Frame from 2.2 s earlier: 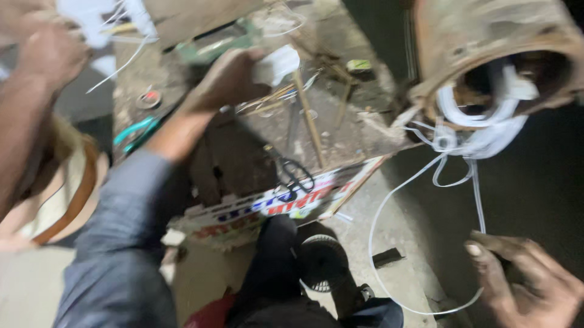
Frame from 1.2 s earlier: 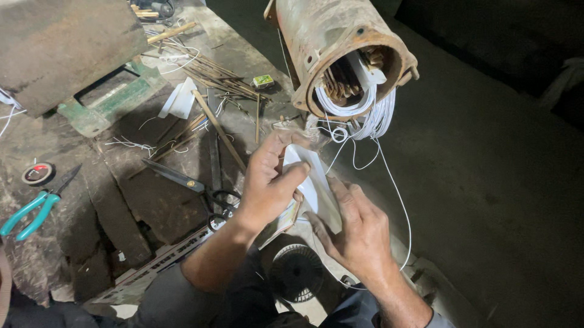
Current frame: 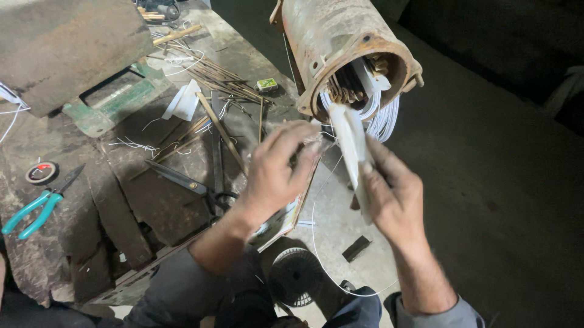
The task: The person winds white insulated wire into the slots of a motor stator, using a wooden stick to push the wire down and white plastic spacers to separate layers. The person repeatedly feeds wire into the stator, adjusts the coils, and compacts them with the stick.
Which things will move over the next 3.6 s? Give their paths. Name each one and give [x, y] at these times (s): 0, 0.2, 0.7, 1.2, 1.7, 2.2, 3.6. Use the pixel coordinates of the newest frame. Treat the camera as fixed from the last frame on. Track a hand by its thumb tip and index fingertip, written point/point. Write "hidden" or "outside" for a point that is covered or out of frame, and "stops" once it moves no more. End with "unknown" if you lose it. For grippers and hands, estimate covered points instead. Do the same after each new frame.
white folded plastic spacer sheet: [351, 150] [352, 135] [345, 139] [340, 105] [335, 87] [344, 84] [344, 84]
left hand: [314, 146]/[316, 129] [325, 160]/[337, 140] [321, 153]/[336, 118] [357, 172]/[351, 143] [329, 110]/[331, 103] [310, 111]/[304, 107] [366, 144]/[389, 144]
right hand: [365, 169]/[367, 139] [362, 146]/[361, 117] [351, 124]/[348, 99] [338, 94]/[334, 76] [337, 79]/[332, 70] [428, 160]/[422, 152] [366, 300]/[363, 288]

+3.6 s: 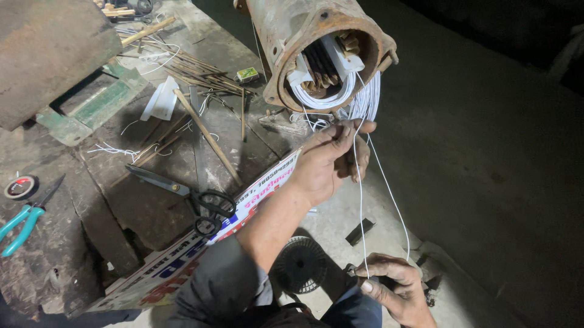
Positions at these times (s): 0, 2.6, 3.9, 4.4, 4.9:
coil of white insulated wire: [365, 100] [339, 101] [423, 108] [459, 158] [313, 191]
rusty cylindrical motor stator: [315, 38] hidden [287, 34] [275, 65] [275, 65]
right hand: [361, 287]/[358, 276] [357, 123]/[345, 127] [455, 148]/[461, 142] [365, 244]/[366, 242] [434, 200]/[436, 180]

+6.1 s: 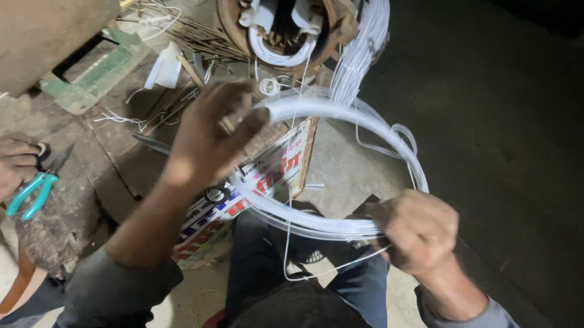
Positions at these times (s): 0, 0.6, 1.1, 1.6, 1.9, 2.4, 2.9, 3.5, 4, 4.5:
coil of white insulated wire: [328, 169] [332, 195] [295, 160] [288, 159] [283, 142] [311, 148] [352, 125] [377, 118] [373, 114] [380, 144]
rusty cylindrical motor stator: [285, 23] [285, 23] [285, 23] [285, 23] [285, 23] [292, 0] [348, 3] [346, 66] stops
left hand: [264, 111]/[255, 85] [298, 214]/[308, 189] [241, 160]/[243, 132] [248, 155]/[260, 133] [191, 122]/[203, 110] [225, 107]/[245, 99] [282, 84]/[304, 79] [286, 66]/[290, 89] [269, 70]/[286, 81] [315, 108]/[335, 100]
right hand: [364, 212]/[374, 211] [380, 213]/[375, 191] [363, 140]/[370, 108] [324, 116]/[321, 108] [345, 122]/[346, 105] [376, 42]/[390, 35] [419, 64]/[420, 60] [422, 176]/[453, 145] [493, 169]/[443, 180] [456, 148]/[468, 120]

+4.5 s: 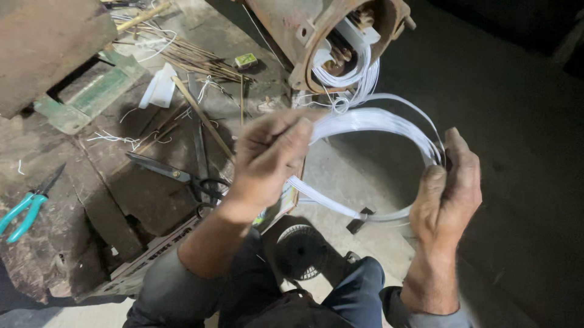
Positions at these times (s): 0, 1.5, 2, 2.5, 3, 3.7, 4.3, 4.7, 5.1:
coil of white insulated wire: [365, 164] [377, 195] [364, 158] [360, 157] [361, 187] [378, 154] [352, 138] [346, 139] [341, 136]
rusty cylindrical motor stator: [333, 36] [317, 25] stops
left hand: [303, 131]/[321, 124] [318, 6]/outside [316, 107]/[330, 138] [314, 101]/[323, 148] [341, 135]/[363, 148] [367, 220]/[399, 158] [344, 191]/[397, 74] [349, 189]/[389, 42] [340, 138]/[360, 24]
right hand: [437, 168]/[447, 141] [412, 168]/[416, 155] [339, 112]/[360, 96] [368, 96]/[394, 107] [402, 136]/[404, 132] [402, 123]/[431, 87] [390, 172]/[415, 103] [373, 188]/[411, 124] [351, 252]/[395, 147]

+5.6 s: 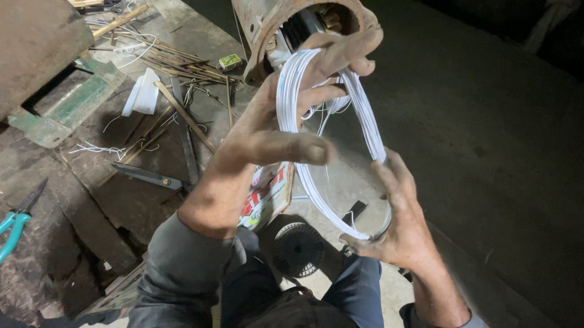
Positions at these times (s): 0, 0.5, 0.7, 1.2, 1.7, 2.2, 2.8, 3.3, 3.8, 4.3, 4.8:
coil of white insulated wire: [333, 146] [329, 139] [326, 136] [319, 134] [322, 147] [304, 139] [299, 153] [313, 158] [344, 161] [398, 180] [398, 181]
left hand: [333, 164]/[343, 60] [304, 103]/[310, 20] [298, 88]/[304, 25] [304, 109]/[322, 46] [292, 101]/[288, 95] [248, 92]/[262, 101] [229, 89]/[265, 32] [250, 64]/[289, 25] [360, 129]/[385, 103] [294, 159]/[298, 133] [207, 125]/[196, 107]
right hand: [348, 238]/[381, 163] [361, 221]/[405, 182] [364, 216]/[410, 186] [345, 223]/[400, 180] [352, 216]/[389, 187] [381, 234]/[378, 221] [361, 157]/[353, 144] [341, 124]/[335, 104] [374, 133]/[382, 114] [430, 153]/[420, 153] [427, 156]/[419, 166]

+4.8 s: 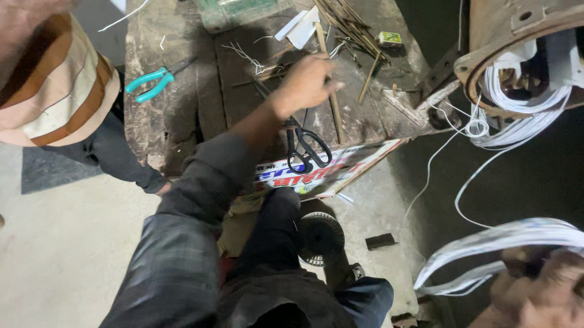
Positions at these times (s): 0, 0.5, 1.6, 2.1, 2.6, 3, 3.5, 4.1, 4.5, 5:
coil of white insulated wire: [502, 253] [501, 258] [471, 244] [458, 239] [476, 251] [486, 256] [491, 271] [514, 266] [499, 263] [502, 247]
short white wire tie: hidden hidden hidden [490, 201] [505, 218] [519, 232] [537, 251] [550, 254] [545, 243] [533, 214]
left hand: [345, 88]/[345, 66] [323, 94]/[326, 59] [422, 135]/[420, 129] [495, 187]/[496, 183] [503, 203]/[496, 201] [522, 220]/[516, 217] [529, 253]/[530, 243] [522, 253]/[555, 255] [518, 246]/[539, 244] [546, 237]/[556, 192]
right hand: [564, 252]/[537, 254] [556, 269]/[526, 269] [523, 243]/[508, 227] [500, 239]/[494, 219] [508, 238]/[504, 220] [481, 239]/[533, 235] [527, 260]/[529, 264] [549, 263]/[551, 251] [552, 255]/[538, 243] [548, 262]/[539, 237]

